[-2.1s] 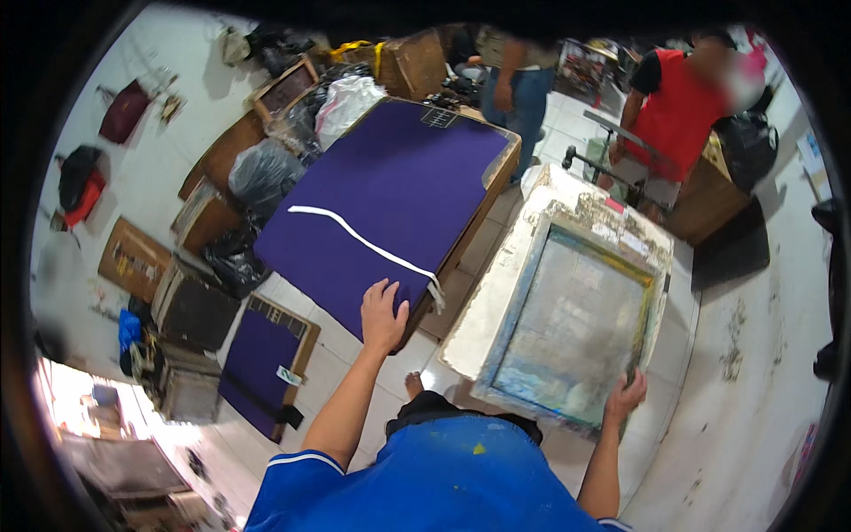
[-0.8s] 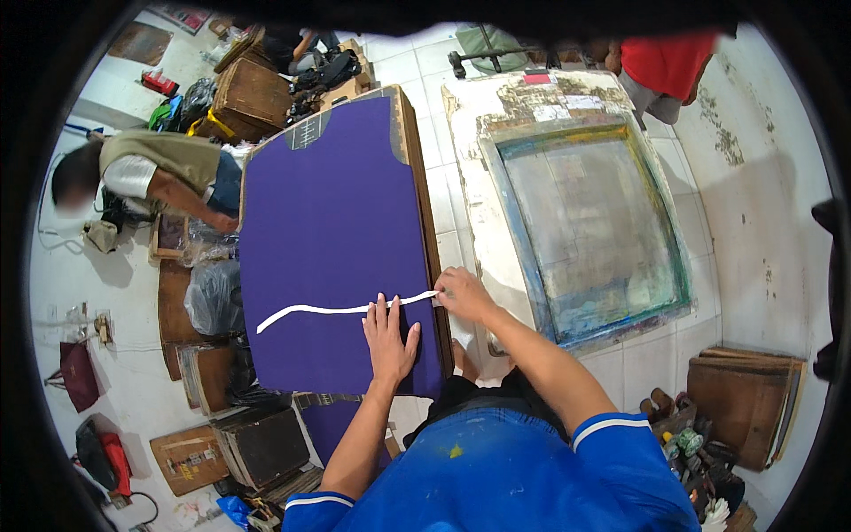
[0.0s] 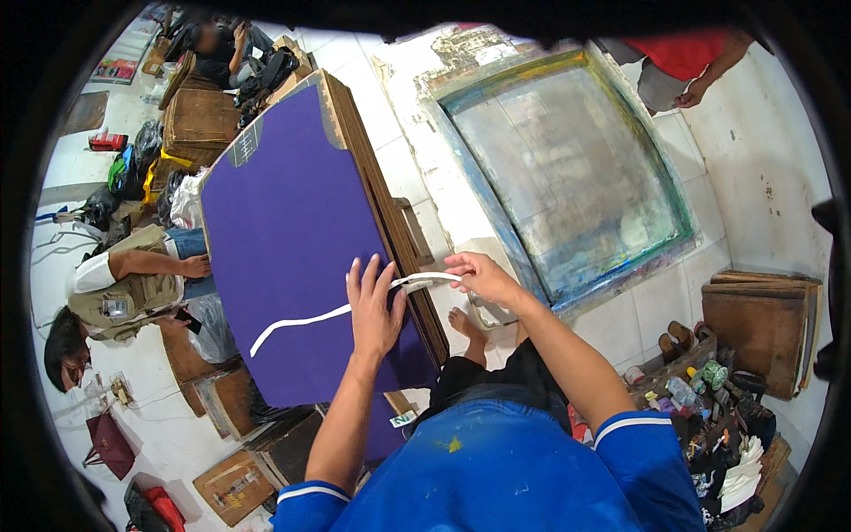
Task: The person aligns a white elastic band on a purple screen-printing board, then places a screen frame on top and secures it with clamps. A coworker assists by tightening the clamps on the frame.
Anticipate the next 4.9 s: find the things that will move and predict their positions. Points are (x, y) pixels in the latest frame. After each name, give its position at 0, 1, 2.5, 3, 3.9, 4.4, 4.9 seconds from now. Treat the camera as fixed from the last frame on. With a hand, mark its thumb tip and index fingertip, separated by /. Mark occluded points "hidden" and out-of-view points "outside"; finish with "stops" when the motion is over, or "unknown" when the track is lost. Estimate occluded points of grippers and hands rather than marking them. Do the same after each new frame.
white elastic band: (346, 310) (349, 307) (327, 322) (307, 329) (287, 340) (297, 325) (303, 326)
left hand: (402, 293)/(392, 265) (432, 277)/(431, 270) (429, 278)/(432, 271) (435, 273)/(431, 269) (436, 260)/(435, 258) (436, 253)/(436, 253) (448, 250)/(439, 246)
right hand: (458, 280)/(445, 261) (458, 273)/(451, 270) (449, 281)/(445, 274) (446, 280)/(444, 265) (441, 259)/(442, 252) (451, 242)/(457, 237) (456, 234)/(458, 227)

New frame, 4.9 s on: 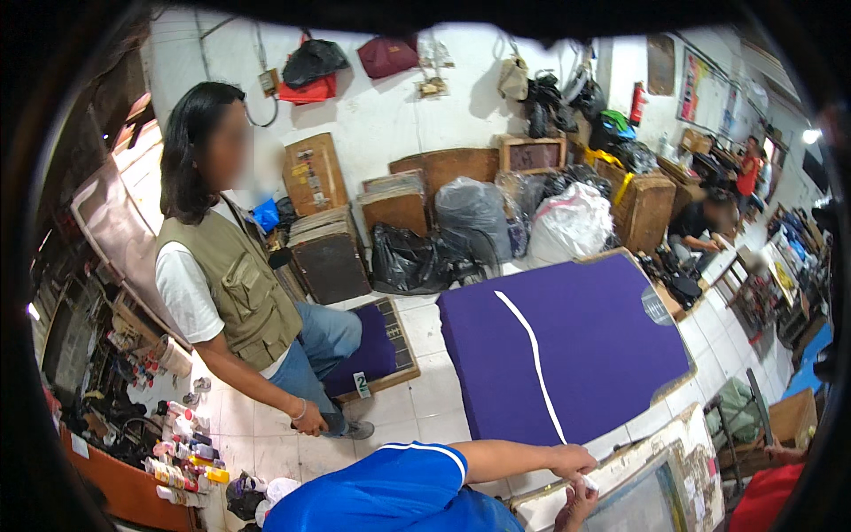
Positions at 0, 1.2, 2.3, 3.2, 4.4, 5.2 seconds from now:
white elastic band: (537, 366) (541, 395) (547, 402) (535, 385) (543, 388) (552, 412)
left hand: (576, 479)/(579, 473) (579, 474)/(576, 471) (581, 465)/(576, 457) (539, 431)/(562, 417) (554, 451)/(559, 451) (562, 444)/(562, 453)
right hand: (583, 482)/(585, 482) (580, 478)/(581, 477) (582, 478)/(578, 476) (562, 475)/(556, 471) (513, 462)/(514, 463) (509, 458)/(509, 456)

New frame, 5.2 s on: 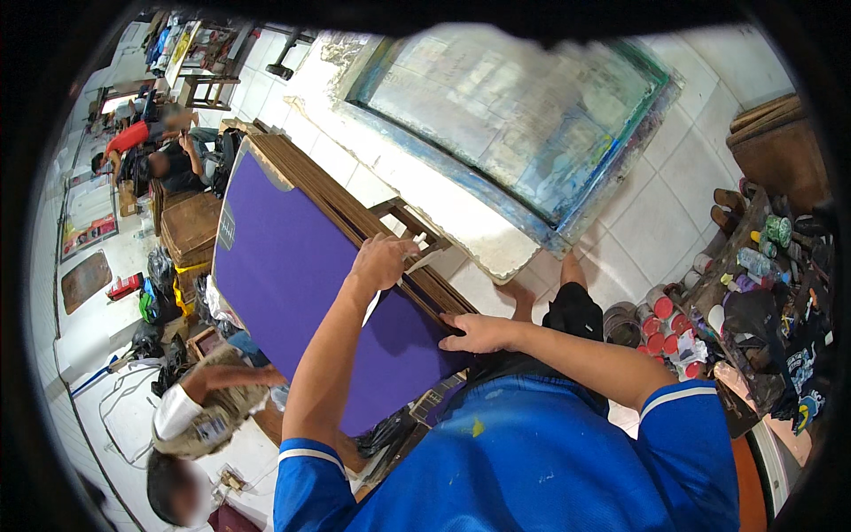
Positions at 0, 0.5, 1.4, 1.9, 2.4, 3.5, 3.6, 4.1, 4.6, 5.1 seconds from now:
white elastic band: (371, 306) (370, 305) (368, 304) (369, 303) (369, 304) (357, 323) stops
left hand: (401, 262)/(413, 249) (418, 264)/(413, 259) (410, 258)/(409, 254) (411, 259)/(407, 254) (409, 259)/(409, 254) (387, 277)/(392, 272) (384, 276)/(390, 273) (384, 278)/(394, 271) stops
right hand: (440, 345)/(448, 316) (440, 339)/(443, 316) (437, 348)/(442, 319) (448, 310)/(457, 298) (432, 324)/(445, 304) (423, 349)/(443, 317) (420, 347)/(440, 318) (420, 346)/(436, 321) (414, 352)/(434, 326) (410, 359)/(432, 322)

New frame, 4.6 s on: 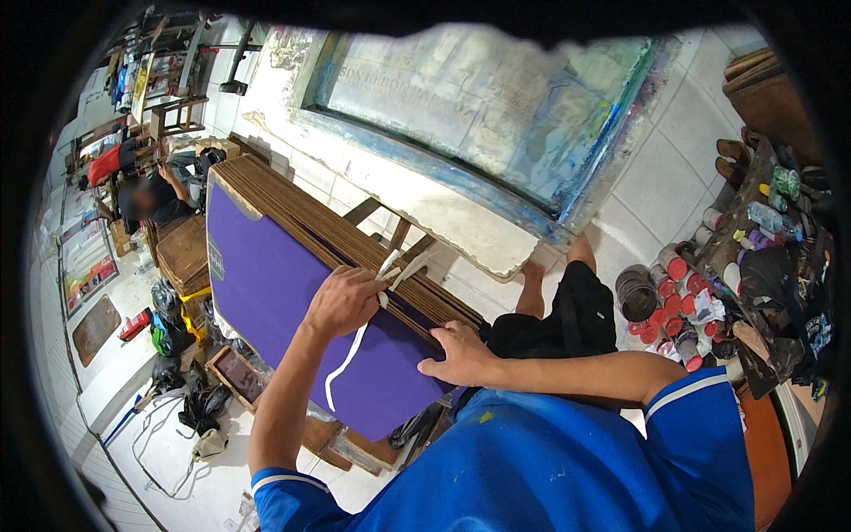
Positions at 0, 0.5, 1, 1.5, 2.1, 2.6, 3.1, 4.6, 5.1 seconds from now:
stack of purple fabric-covered boards: (303, 289) (306, 287) (305, 287) (303, 289) (302, 296) (329, 287) (329, 273) (343, 269) (330, 270)
left hand: (370, 298)/(382, 285) (372, 297)/(383, 287) (374, 297)/(384, 286) (373, 299)/(378, 291) (363, 299)/(362, 271) (320, 413)/(317, 413) (309, 375)/(331, 365) (317, 384)/(329, 372) (318, 386)/(331, 375)
right hand: (420, 366)/(439, 331) (417, 373)/(436, 328) (419, 371)/(434, 329) (416, 362)/(432, 322) (394, 363)/(420, 328) (376, 359)/(401, 346) (362, 382)/(385, 362) (438, 274)/(454, 259) (411, 327)/(428, 290)

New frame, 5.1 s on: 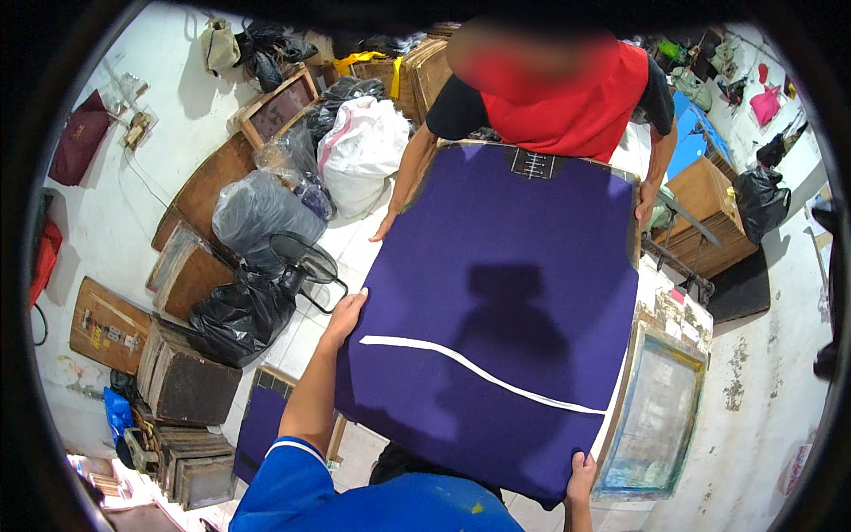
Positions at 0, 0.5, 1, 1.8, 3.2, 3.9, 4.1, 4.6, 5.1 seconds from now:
stack of purple fabric-covered boards: (495, 313) (477, 333) (523, 461) outside outside outside outside outside hidden
stack of purple fabric-covered boards: hidden hidden hidden (477, 324) (508, 364) (572, 513) (575, 513) (542, 462) (472, 390)
left hand: (364, 289)/(370, 302) (348, 292)/(358, 298) (290, 399)/(303, 398) (371, 304)/(353, 291) (410, 302)/(418, 311) (582, 450)/(565, 432) (578, 452)/(563, 433) (479, 406)/(470, 391) (352, 330)/(365, 332)
right hand: (580, 454)/(571, 445) (587, 435)/(577, 429) (576, 404)/(557, 407) (592, 346)/(573, 352) (647, 430)/(628, 416) outside outside outside/(619, 519) (610, 449)/(584, 434)

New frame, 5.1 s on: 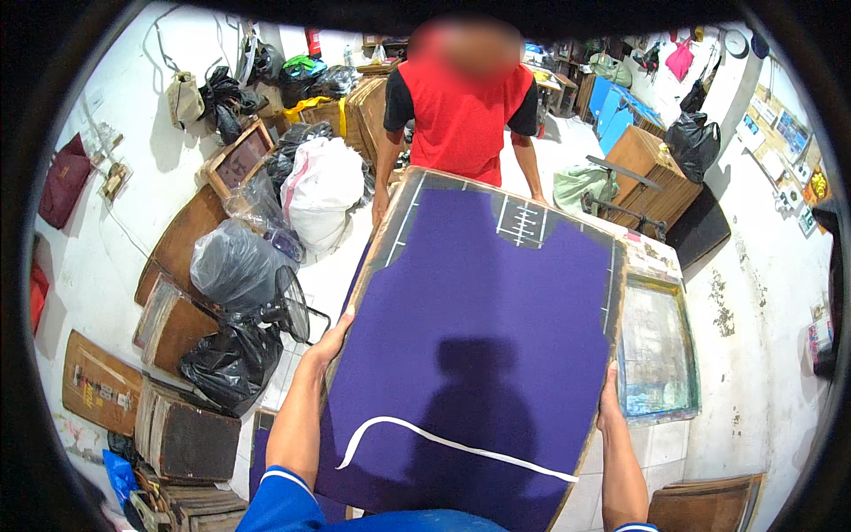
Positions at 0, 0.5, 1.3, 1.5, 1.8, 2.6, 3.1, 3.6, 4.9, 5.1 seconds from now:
paint-stained screen-printing frame: (656, 348) (656, 348) (656, 348) (656, 348) (656, 348) (656, 348) (656, 348) (656, 348) (776, 312) (783, 309)
stack of purple fabric-covered boards: (472, 352) (444, 330) (452, 305) (451, 307) (451, 307) (450, 307) (440, 304) stops
left hand: (351, 309)/(360, 320) (328, 290)/(335, 308) (346, 265)/(352, 288) (325, 277)/(340, 292) (311, 347)/(330, 368) (323, 328)/(307, 324) (522, 375)/(504, 349) (589, 400)/(586, 377) (715, 340)/(706, 299) (612, 334)/(587, 315)
right hand: (618, 363)/(589, 368) (568, 302)/(548, 321) (558, 273)/(548, 300) (570, 293)/(555, 312) (562, 397)/(537, 411) (555, 380)/(534, 392) (628, 421)/(621, 426) (678, 427)/(685, 425) (741, 362)/(725, 355) (756, 362)/(743, 355)

